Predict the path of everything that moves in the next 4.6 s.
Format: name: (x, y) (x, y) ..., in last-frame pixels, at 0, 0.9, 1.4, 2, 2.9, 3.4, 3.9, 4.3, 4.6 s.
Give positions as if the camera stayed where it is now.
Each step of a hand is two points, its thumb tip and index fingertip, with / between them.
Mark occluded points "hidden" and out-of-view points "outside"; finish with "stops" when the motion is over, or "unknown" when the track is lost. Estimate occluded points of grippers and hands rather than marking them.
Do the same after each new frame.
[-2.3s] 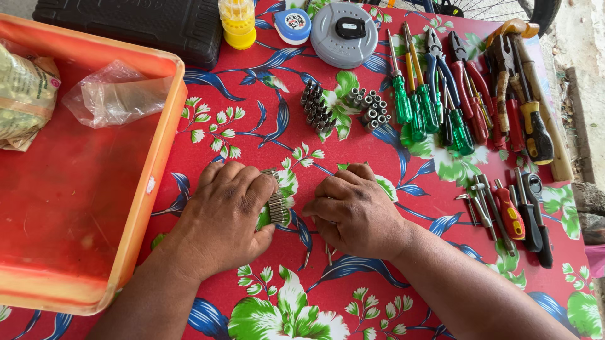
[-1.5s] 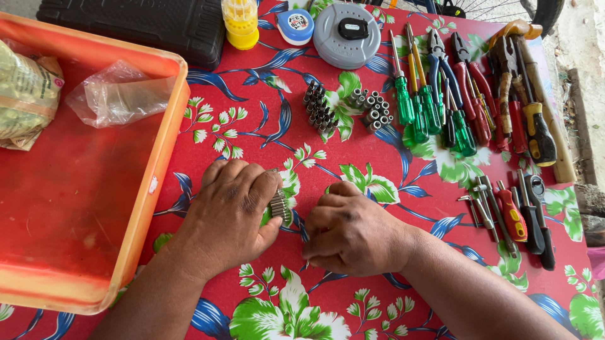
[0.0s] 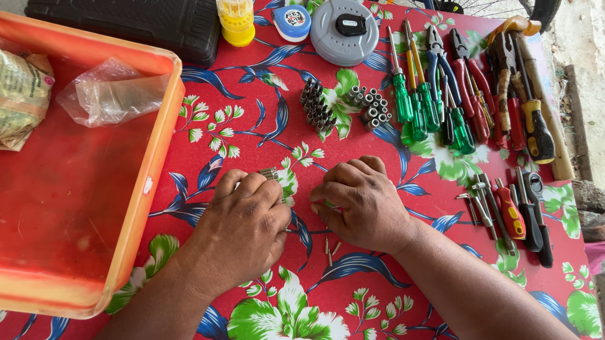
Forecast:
small metal screwdriver bit: hidden hidden (332, 216) (330, 218) (310, 218) hidden hidden hidden hidden
left hand: (279, 232)/(274, 223) (283, 223)/(296, 186) (284, 224)/(298, 186) (289, 221)/(304, 186) (290, 226)/(294, 221) (299, 237)/(294, 235) (282, 235)/(275, 226) (283, 228)/(277, 221) (283, 226)/(277, 219)
right hand: (314, 208)/(314, 200) (315, 210)/(316, 202) (345, 204)/(341, 196) (335, 218)/(339, 211) (315, 220)/(319, 205) (322, 200)/(323, 185) (323, 201)/(324, 185) (323, 202)/(324, 186) (328, 216)/(331, 207)

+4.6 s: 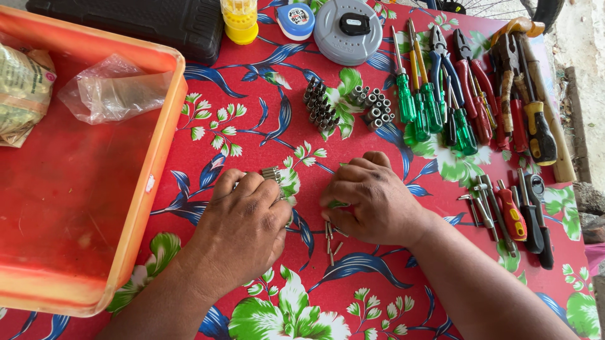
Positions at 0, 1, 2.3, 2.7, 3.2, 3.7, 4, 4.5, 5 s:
small metal screwdriver bit: hidden (335, 222) (335, 222) (335, 222) (335, 222) (335, 222) (335, 222) (335, 222) (300, 230)
small metal screwdriver bit: hidden (342, 223) (342, 223) (342, 223) (342, 223) (342, 223) (342, 223) (342, 223) (305, 240)
left hand: (280, 227)/(274, 220) (296, 246)/(287, 247) (266, 241)/(260, 223) (273, 241)/(266, 222) (271, 244)/(261, 221) (275, 242)/(261, 215) (281, 251)/(264, 225) (286, 241)/(271, 224) (285, 232)/(275, 217)
right hand: (326, 216)/(329, 207) (326, 194)/(338, 185) (324, 197)/(333, 189) (324, 199)/(331, 191) (323, 199)/(332, 191) (322, 202)/(332, 192) (322, 201)/(332, 192) (347, 225)/(347, 212) (315, 235)/(313, 229)

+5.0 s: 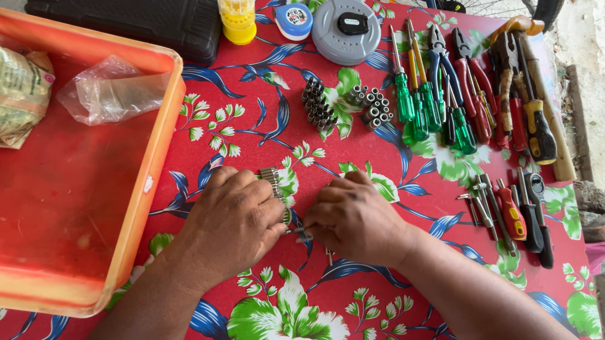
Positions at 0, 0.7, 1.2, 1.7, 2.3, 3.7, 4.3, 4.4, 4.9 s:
left hand: (284, 231)/(274, 216) (292, 243)/(287, 244) (287, 244)/(280, 239) (286, 237)/(289, 225) (292, 248)/(298, 239) (297, 251)/(317, 209) (286, 238)/(308, 193) (286, 238)/(308, 193) (280, 227)/(304, 187)
right hand: (314, 234)/(312, 228) (322, 206)/(321, 197) (321, 210)/(318, 203) (320, 210)/(317, 203) (322, 210)/(319, 205) (326, 212)/(321, 202) (323, 212)/(321, 201) (322, 212)/(320, 201) (345, 228)/(345, 213)

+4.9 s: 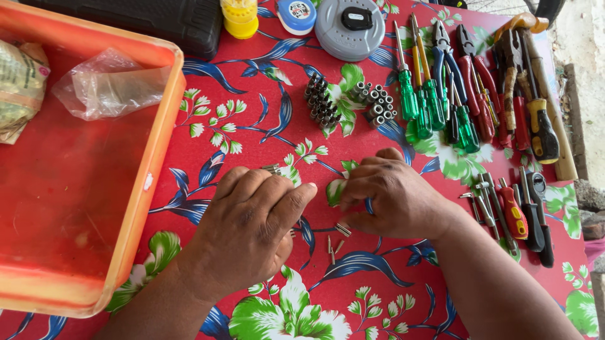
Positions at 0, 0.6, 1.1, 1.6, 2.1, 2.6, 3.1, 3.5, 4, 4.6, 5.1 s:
small metal screwdriver bit: (344, 228) (329, 214) (323, 215) hidden hidden hidden hidden hidden hidden hidden hidden
small metal screwdriver bit: (341, 231) (341, 231) (341, 231) (341, 231) (341, 231) (341, 231) (341, 231) (341, 231) (321, 227) hidden hidden
left hand: (282, 225)/(307, 184) (290, 218)/(311, 181) (289, 217)/(306, 180) (295, 260)/(292, 250) (306, 263)/(297, 247) (296, 256)/(290, 245) (296, 251)/(289, 229) (293, 249)/(285, 227) (297, 240)/(286, 232) (309, 252)/(303, 253) (295, 261)/(288, 244)
right hand: (347, 226)/(347, 210) (335, 214)/(326, 199) (329, 219)/(328, 208) (318, 247)/(318, 236) (313, 233)/(331, 208) (315, 227)/(336, 206) (316, 229)/(336, 209) (314, 229)/(335, 210) (332, 229)/(329, 224) (328, 207)/(330, 199) (324, 212)/(327, 203)

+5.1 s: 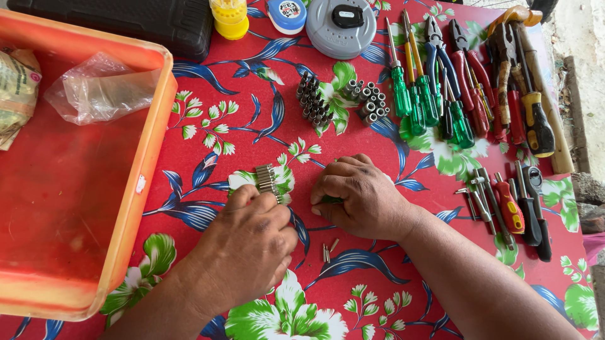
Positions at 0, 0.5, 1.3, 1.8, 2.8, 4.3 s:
left hand: (288, 261)/(281, 245) (287, 251)/(278, 238) (314, 282)/(298, 257) (303, 265)/(291, 258) (286, 261)/(294, 235) (273, 252)/(290, 207)

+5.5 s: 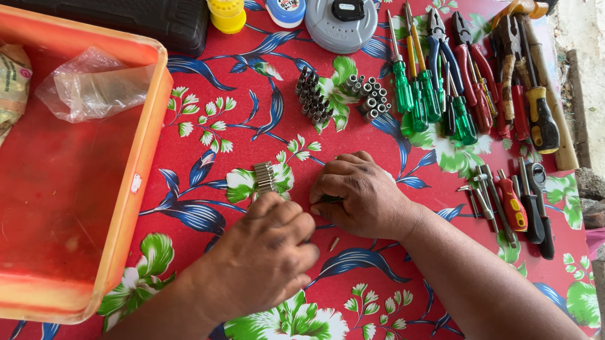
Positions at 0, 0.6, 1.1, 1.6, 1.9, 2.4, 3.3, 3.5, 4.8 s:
left hand: (307, 280)/(299, 259) (287, 267)/(288, 253) (282, 258)/(290, 243) (284, 251)/(290, 238) (304, 267)/(321, 242) (309, 261)/(303, 258) (300, 259)/(291, 256) (298, 265)/(289, 257) (288, 257)/(294, 226)

